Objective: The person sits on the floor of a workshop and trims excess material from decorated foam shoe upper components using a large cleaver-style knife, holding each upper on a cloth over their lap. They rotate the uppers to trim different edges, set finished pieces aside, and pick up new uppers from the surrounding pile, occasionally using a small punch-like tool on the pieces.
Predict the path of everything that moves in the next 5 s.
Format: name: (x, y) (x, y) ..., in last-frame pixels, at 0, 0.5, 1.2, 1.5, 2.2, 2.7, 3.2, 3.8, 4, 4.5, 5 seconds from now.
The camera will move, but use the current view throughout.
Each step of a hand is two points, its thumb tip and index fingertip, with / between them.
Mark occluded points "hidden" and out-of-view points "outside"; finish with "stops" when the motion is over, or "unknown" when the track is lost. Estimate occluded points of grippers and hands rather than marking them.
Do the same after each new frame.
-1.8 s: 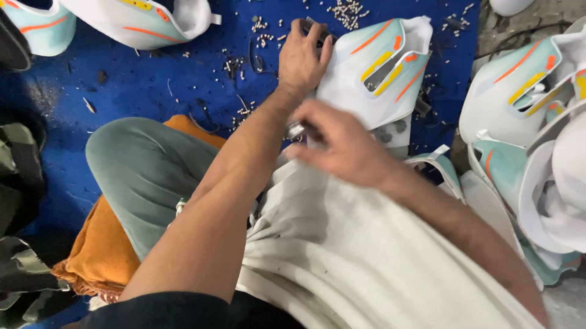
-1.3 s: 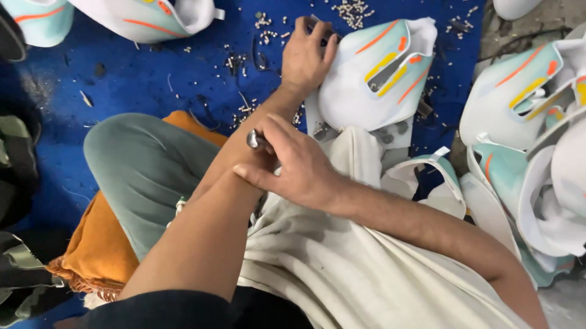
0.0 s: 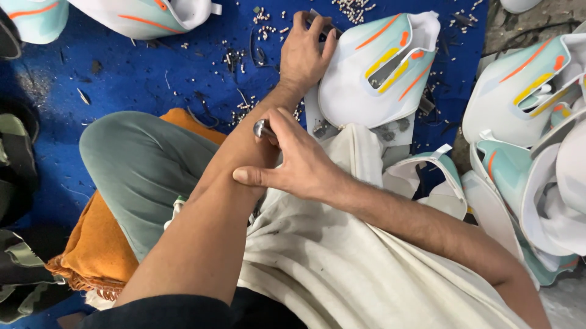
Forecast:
small metal hole punch: (265, 130) (270, 119) (241, 142) (243, 135) (256, 128) (361, 90) (426, 80) (399, 86) (395, 89) (393, 87) (407, 72)
cleaver-style steel blade with wrapped handle: hidden hidden hidden hidden hidden hidden (259, 175) (266, 146) (286, 128) (346, 116) (314, 169)
left hand: (333, 34)/(327, 19) (333, 35)/(328, 19) (332, 32)/(326, 17) (334, 32)/(327, 18) (336, 34)/(329, 19) (336, 37)/(332, 26) (311, 116)/(304, 72) (265, 168)/(256, 130) (280, 167)/(272, 113) (327, 154)/(312, 135) (337, 204)/(328, 158)
right hand: (237, 181)/(260, 136) (243, 157)/(266, 114) (217, 200)/(243, 137) (221, 191)/(238, 126) (238, 172)/(253, 118) (346, 90)/(343, 90) (416, 79)/(419, 72) (386, 88)/(392, 86) (384, 92)/(390, 84) (401, 87)/(395, 94) (400, 69)/(395, 72)

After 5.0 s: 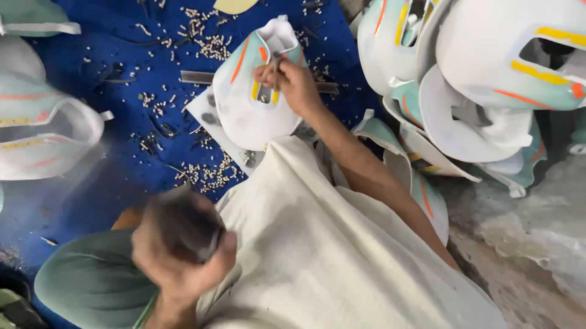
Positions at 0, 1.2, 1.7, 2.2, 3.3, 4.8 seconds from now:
small metal hole punch: (276, 73) (279, 58) (287, 46) (295, 45) (250, 74) (251, 85)
cleaver-style steel blade with wrapped handle: (179, 219) (145, 257) (155, 172) (219, 109) (134, 177) (224, 137)
left hand: (231, 230)/(200, 199) (252, 183)/(220, 159) (248, 193)/(212, 170) (248, 161)/(225, 144) (218, 230)/(189, 212) (239, 164)/(210, 141)
right hand: (269, 74)/(268, 78) (273, 54)/(269, 56) (282, 39)/(279, 44) (297, 34)/(287, 40) (242, 75)/(242, 78) (243, 87)/(241, 79)

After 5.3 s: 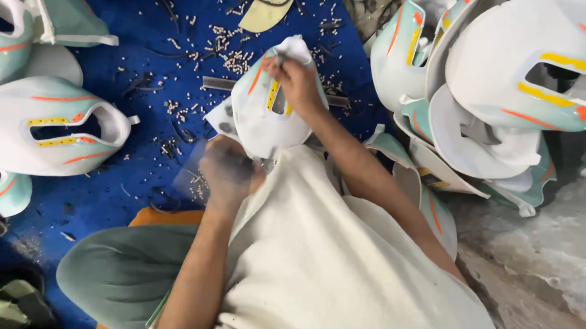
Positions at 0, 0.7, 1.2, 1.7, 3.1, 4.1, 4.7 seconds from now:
small metal hole punch: (277, 69) (291, 44) (320, 70) (345, 92) (300, 118) hidden (309, 83)
cleaver-style steel blade with wrapped handle: (215, 174) (251, 107) (267, 97) (234, 179) (234, 179) (234, 179) (234, 173)
white and mint shoe upper with orange and yellow stripes: (524, 66) (524, 66) (524, 66) (524, 66) (279, 139) (297, 83) (285, 94)
left hand: (258, 159)/(240, 155) (261, 151)/(242, 140) (267, 139)/(242, 131) (230, 171)/(200, 155) (263, 174)/(268, 149) (255, 112)/(270, 103) (258, 191)/(263, 161)
right hand: (270, 67)/(268, 64) (284, 37)/(282, 47) (282, 56)/(283, 44) (356, 82)/(345, 84) (287, 126)/(287, 110) (328, 109)/(315, 78) (302, 91)/(296, 84)

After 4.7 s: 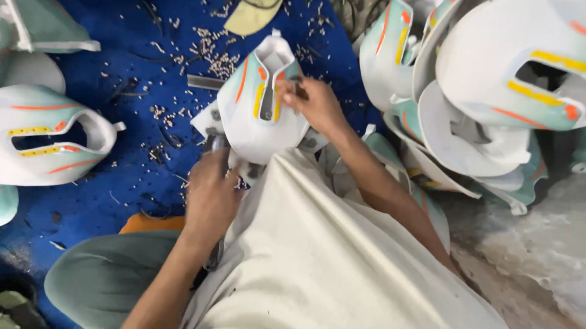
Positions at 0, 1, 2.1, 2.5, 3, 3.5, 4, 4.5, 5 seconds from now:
small metal hole punch: (293, 87) hidden (276, 85) (279, 61) (282, 49) (303, 38) (278, 62) (253, 86) (266, 80)
cleaver-style steel blade with wrapped handle: (216, 183) (250, 147) (186, 237) (168, 177) (199, 110) (230, 113) (257, 108) (105, 281) (196, 149)
left hand: (246, 197)/(249, 167) (252, 185)/(233, 175) (250, 178)/(225, 154) (243, 182)/(213, 169) (248, 168)/(221, 144) (250, 165)/(227, 152) (259, 151)/(235, 145) (210, 254)/(172, 234) (230, 194)/(209, 183)
right hand: (286, 96)/(280, 88) (271, 114)/(267, 109) (269, 87)/(266, 86) (275, 56)/(271, 60) (281, 38)/(273, 45) (305, 29)/(293, 35) (285, 59)/(282, 57) (244, 92)/(244, 93) (258, 76)/(254, 82)

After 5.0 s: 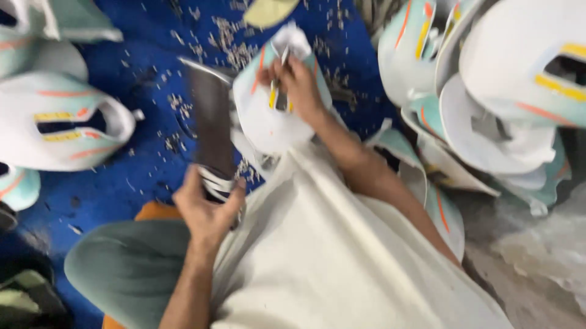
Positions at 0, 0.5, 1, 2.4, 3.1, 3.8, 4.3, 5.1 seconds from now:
small metal hole punch: (280, 69) (278, 69) hidden (284, 39) (355, 82) (544, 78) (537, 79) (288, 141)
cleaver-style steel blade with wrapped handle: (213, 133) (239, 117) (252, 116) (133, 244) (223, 180) (230, 197) stops
white and mint shoe upper with orange and yellow stripes: (531, 60) (531, 60) (531, 60) (531, 60) (531, 60) (531, 60) (585, 55) (262, 151)
left hand: (240, 182)/(220, 169) (252, 165)/(230, 159) (256, 158)/(233, 152) (258, 175)/(209, 150) (229, 200)/(198, 198) (138, 124)/(143, 110) (239, 146)/(234, 134) (257, 160)/(227, 136)
right hand: (273, 65)/(268, 71) (271, 70)/(269, 68) (272, 74)/(274, 74) (280, 30)/(276, 36) (346, 84)/(342, 75) (526, 66)/(529, 54) (500, 86)/(553, 70) (280, 159)/(279, 143)

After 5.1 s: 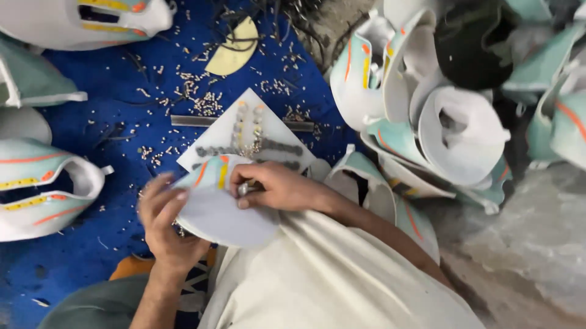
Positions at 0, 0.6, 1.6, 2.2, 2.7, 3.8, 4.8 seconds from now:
small metal hole punch: (247, 187) (269, 175) hidden (268, 117) (246, 126) (248, 121) (247, 121)
cleaver-style steel blade with wrapped handle: (194, 279) (194, 279) (194, 279) (186, 223) (178, 235) (159, 190) (219, 166)
white and mint shoe upper with orange and yellow stripes: (223, 201) (213, 178) (242, 135) (235, 137) stops
left hand: (218, 211)/(183, 195) (188, 182)/(182, 173) (210, 184)/(224, 164) (201, 242)/(192, 213) (194, 266)/(162, 241) (211, 242)/(181, 229) (228, 210)/(208, 201)
right hand: (242, 205)/(239, 190) (259, 207)/(243, 165) (285, 161)/(265, 140) (263, 126)/(260, 119) (240, 125)/(240, 124) (243, 115)/(240, 117) (242, 121)/(239, 116)

